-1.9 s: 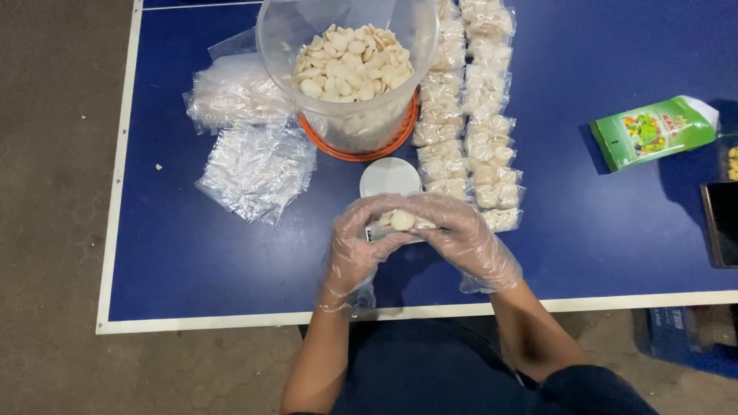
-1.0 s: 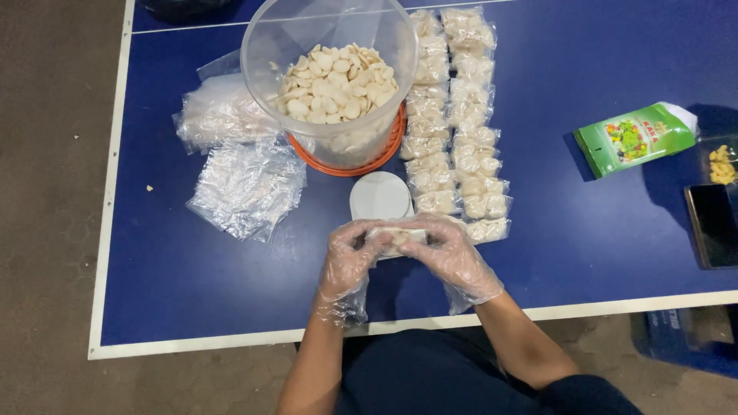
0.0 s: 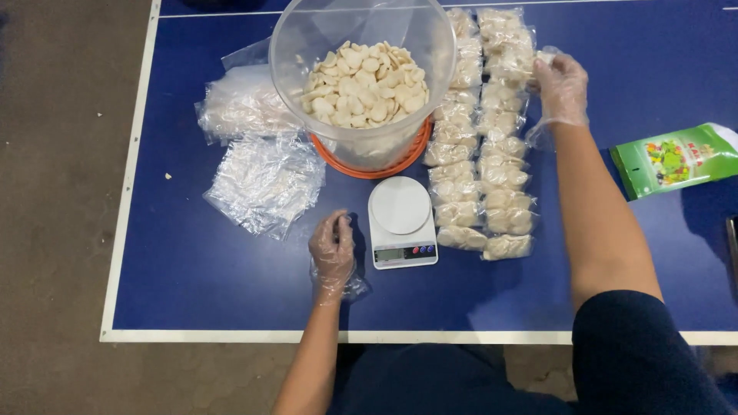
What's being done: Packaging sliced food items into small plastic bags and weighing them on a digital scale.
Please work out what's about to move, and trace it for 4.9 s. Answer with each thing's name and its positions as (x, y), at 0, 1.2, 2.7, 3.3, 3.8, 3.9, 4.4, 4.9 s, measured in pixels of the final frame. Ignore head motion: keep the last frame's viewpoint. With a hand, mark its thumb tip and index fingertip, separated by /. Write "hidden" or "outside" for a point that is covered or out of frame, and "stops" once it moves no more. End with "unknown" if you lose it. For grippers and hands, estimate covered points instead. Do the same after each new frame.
left hand: (341, 221)/(345, 213) (336, 214)/(342, 213) (303, 192)/(294, 186) (297, 185)/(301, 184) (306, 174)/(304, 173) (306, 175)/(305, 175) (284, 176)/(284, 174) (274, 198)/(273, 192)
right hand: (535, 64)/(539, 57) (536, 106)/(548, 90) (555, 191)/(552, 182) (570, 238)/(560, 232) (571, 236)/(558, 235) (573, 236)/(559, 236) (570, 223)/(557, 227) (605, 219)/(574, 220)

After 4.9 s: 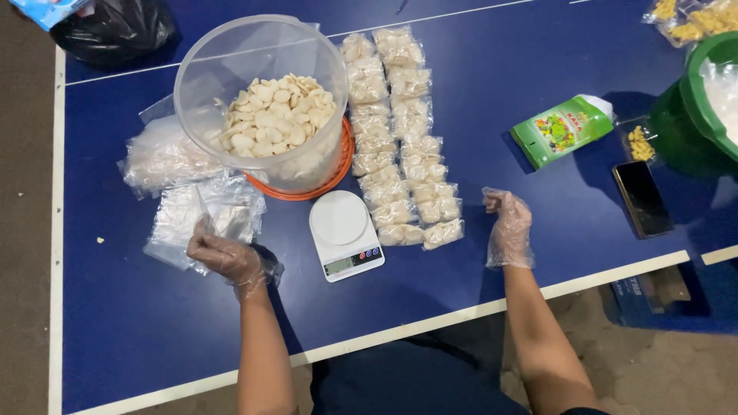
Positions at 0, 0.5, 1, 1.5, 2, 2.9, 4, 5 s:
small clear plastic bag: (208, 219) (174, 251) (341, 229) (406, 260) (387, 275) (384, 260) stops
left hand: (204, 235)/(202, 230) (172, 301)/(169, 267) (307, 241)/(317, 222) (323, 236)/(364, 230) (398, 225)/(389, 215) (383, 233)/(374, 230) (396, 240)/(386, 231) (397, 241)/(385, 241)
right hand: (507, 190)/(486, 196) (525, 210)/(535, 195) (376, 226)/(374, 215) (402, 205)/(415, 203) (396, 218)/(411, 174) (384, 236)/(390, 225) (383, 244)/(384, 218) (384, 237)/(385, 230)

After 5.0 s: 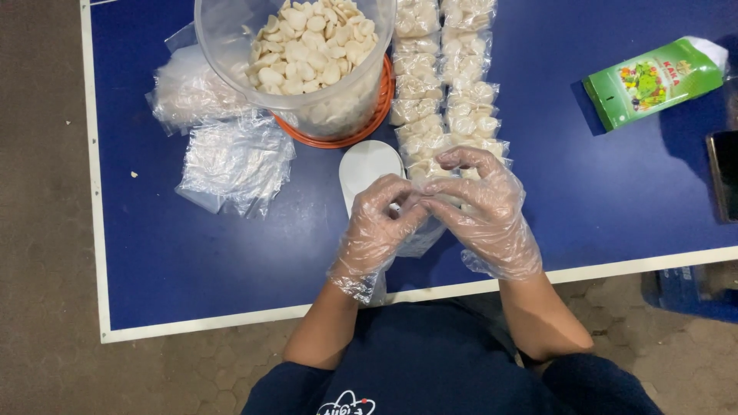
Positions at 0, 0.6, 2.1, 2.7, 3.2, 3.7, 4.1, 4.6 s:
small clear plastic bag: (421, 221) (421, 213) (485, 208) (491, 214) (441, 209) (431, 217) (439, 245) (392, 206)
left hand: (435, 200)/(421, 199) (436, 202)/(426, 196) (457, 221)/(481, 217) (478, 245)/(500, 233) (430, 194)/(415, 160) (425, 198)/(414, 184) (404, 184)/(421, 191) (401, 176)/(390, 170)
right hand: (423, 195)/(425, 188) (431, 183)/(435, 182) (501, 110)/(494, 53) (497, 123)/(488, 135) (465, 196)/(493, 152) (430, 193)/(429, 186) (420, 171)/(421, 172) (394, 175)/(409, 135)

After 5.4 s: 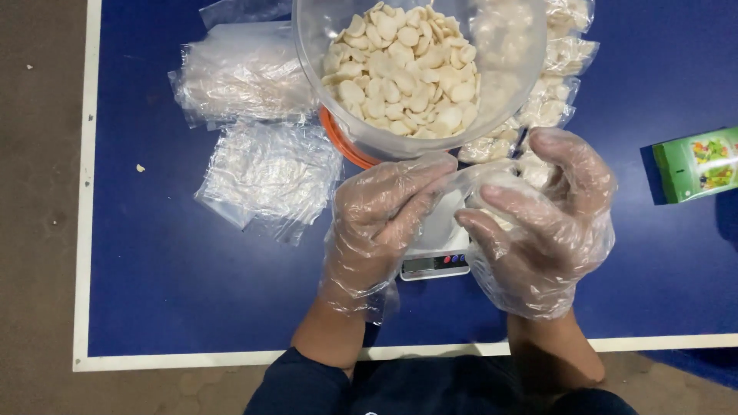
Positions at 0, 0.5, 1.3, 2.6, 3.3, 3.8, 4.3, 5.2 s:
small clear plastic bag: (447, 205) (454, 214) (463, 282) (493, 307) (423, 331) (499, 267) (522, 253) (413, 211)
left hand: (439, 190)/(450, 167) (448, 196)/(459, 176) (513, 251)/(518, 238) (485, 219)/(476, 245) (509, 218)/(523, 228) (488, 303)/(564, 260) (515, 291)/(540, 218) (421, 193)/(404, 181)
right hand: (461, 202)/(494, 188) (450, 199)/(483, 185) (492, 252)/(519, 253) (548, 226)/(534, 204) (524, 269)/(500, 273) (564, 251)/(554, 243) (614, 279)/(597, 248) (449, 119)/(414, 97)

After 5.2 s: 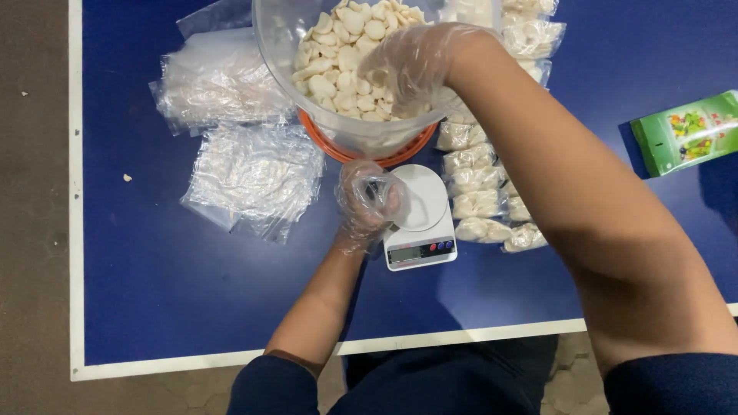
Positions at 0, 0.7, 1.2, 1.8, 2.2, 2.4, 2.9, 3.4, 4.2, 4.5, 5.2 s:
small clear plastic bag: (386, 199) (387, 195) (388, 195) (388, 187) (390, 185) (390, 182) (390, 183) (390, 183) (395, 181) (393, 180) (388, 183)
pinch of pale food slices: hidden hidden hidden hidden hidden hidden (374, 84) (369, 37) (404, 83) (425, 173) hidden
left hand: (392, 182)/(375, 171) (395, 183)/(372, 165) (392, 181)/(373, 163) (392, 176)/(376, 157) (394, 176)/(378, 157) (395, 177)/(379, 157) (399, 190)/(376, 155) (396, 177)/(376, 158) (400, 180)/(378, 154) (404, 184)/(381, 158) (396, 179)/(384, 159)
right hand: (411, 106)/(377, 88) (413, 103)/(386, 106) (389, 92)/(385, 100) (385, 97)/(376, 83) (387, 97)/(404, 91) (384, 97)/(404, 92) (371, 86)/(380, 89) (368, 34)/(386, 38) (400, 93)/(407, 91) (416, 180)/(399, 168) (397, 174)/(390, 168)

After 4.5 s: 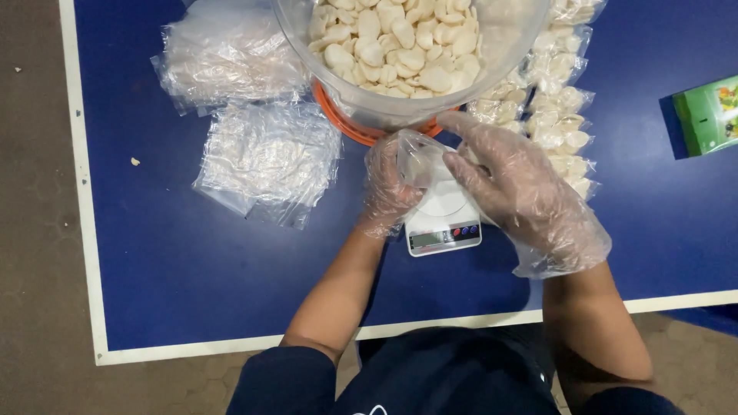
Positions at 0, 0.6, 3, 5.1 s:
pinch of pale food slices: (470, 156) hidden (413, 162) (409, 163)
right hand: (458, 164)/(443, 151) (435, 156)/(425, 149) outside unknown

